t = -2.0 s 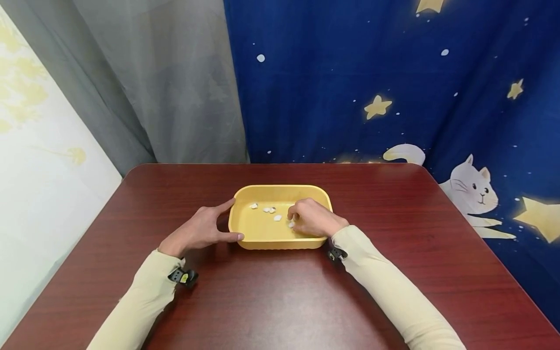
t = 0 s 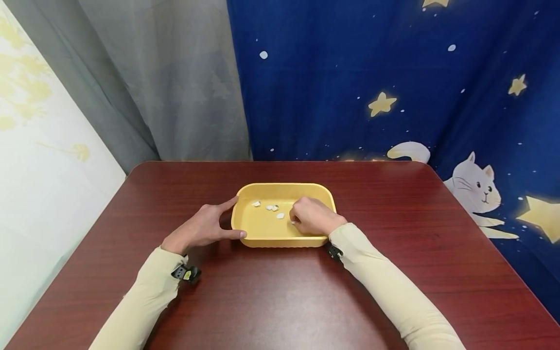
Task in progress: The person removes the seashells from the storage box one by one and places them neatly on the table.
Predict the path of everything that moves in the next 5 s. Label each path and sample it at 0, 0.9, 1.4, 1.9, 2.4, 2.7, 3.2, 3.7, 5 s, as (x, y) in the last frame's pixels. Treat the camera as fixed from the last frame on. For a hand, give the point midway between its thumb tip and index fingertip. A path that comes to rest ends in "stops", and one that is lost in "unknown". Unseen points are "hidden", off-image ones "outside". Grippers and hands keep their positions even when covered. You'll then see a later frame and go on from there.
small white seashell: hidden hidden hidden hidden (276, 259) (269, 269) (261, 273) stops
right hand: (294, 223) (290, 218) (280, 230) (277, 236) (270, 259) (264, 269) (255, 274) (249, 271) (281, 219)

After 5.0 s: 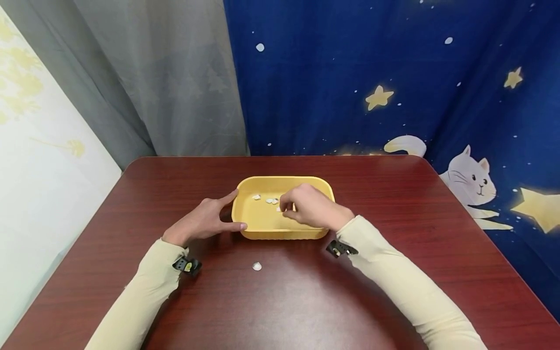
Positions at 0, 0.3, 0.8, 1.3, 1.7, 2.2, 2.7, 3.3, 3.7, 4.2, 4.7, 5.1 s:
white seashell with dark edge: (307, 204) (307, 204) (307, 204) hidden hidden hidden (305, 201) (302, 205) (300, 206) (299, 211) (293, 221) (294, 234)
right hand: (279, 214) (292, 203) (303, 202) (302, 204) (303, 203) (303, 203) (300, 203) (296, 207) (295, 209) (293, 214) (288, 225) (287, 238)

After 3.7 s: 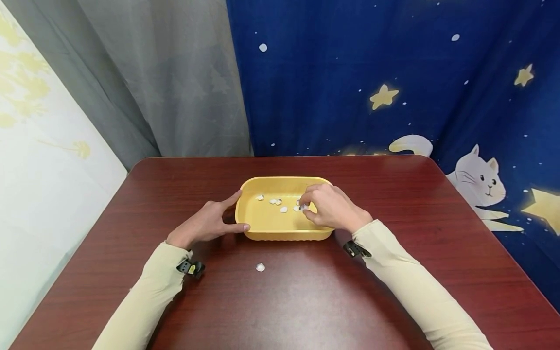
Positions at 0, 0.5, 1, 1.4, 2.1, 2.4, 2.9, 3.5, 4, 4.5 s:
white seashell with dark edge: (303, 207) (301, 212) (295, 222) (295, 235) (285, 255) (280, 265) (277, 269) stops
right hand: (298, 210) (296, 215) (290, 226) (290, 240) (282, 259) (277, 268) (273, 273) (270, 271) (271, 271) (279, 249)

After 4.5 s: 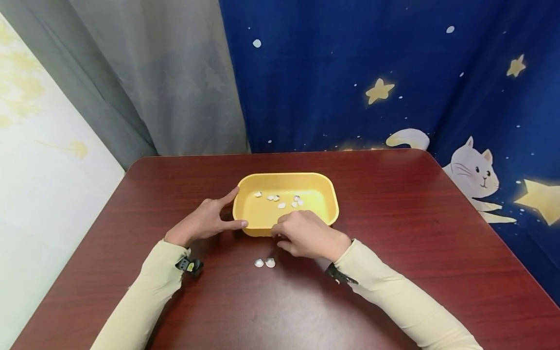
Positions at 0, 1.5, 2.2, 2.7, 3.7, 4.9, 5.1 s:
purplish seashell: (300, 202) (300, 202) (300, 203) (301, 205) (299, 207) (294, 229) (292, 231)
right hand: (273, 242) (295, 202) (298, 203) (298, 206) (293, 209) (287, 232) (285, 235)

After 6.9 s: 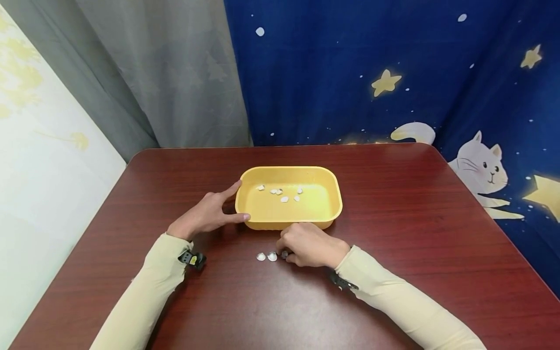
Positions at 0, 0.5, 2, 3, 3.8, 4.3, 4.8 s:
right hand: (283, 259) (281, 257) (281, 247) (296, 202) (297, 192) stops

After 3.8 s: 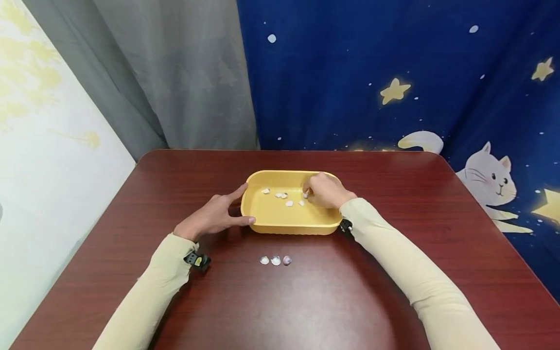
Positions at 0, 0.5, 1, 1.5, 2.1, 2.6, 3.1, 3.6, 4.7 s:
grey-white seashell: (305, 195) (305, 198) (308, 199) (307, 206) (307, 212) (310, 231) (301, 255) stops
right hand: (303, 197) (300, 199) (304, 198) (303, 206) (304, 214) (306, 235) (301, 259) (295, 260) (295, 260)

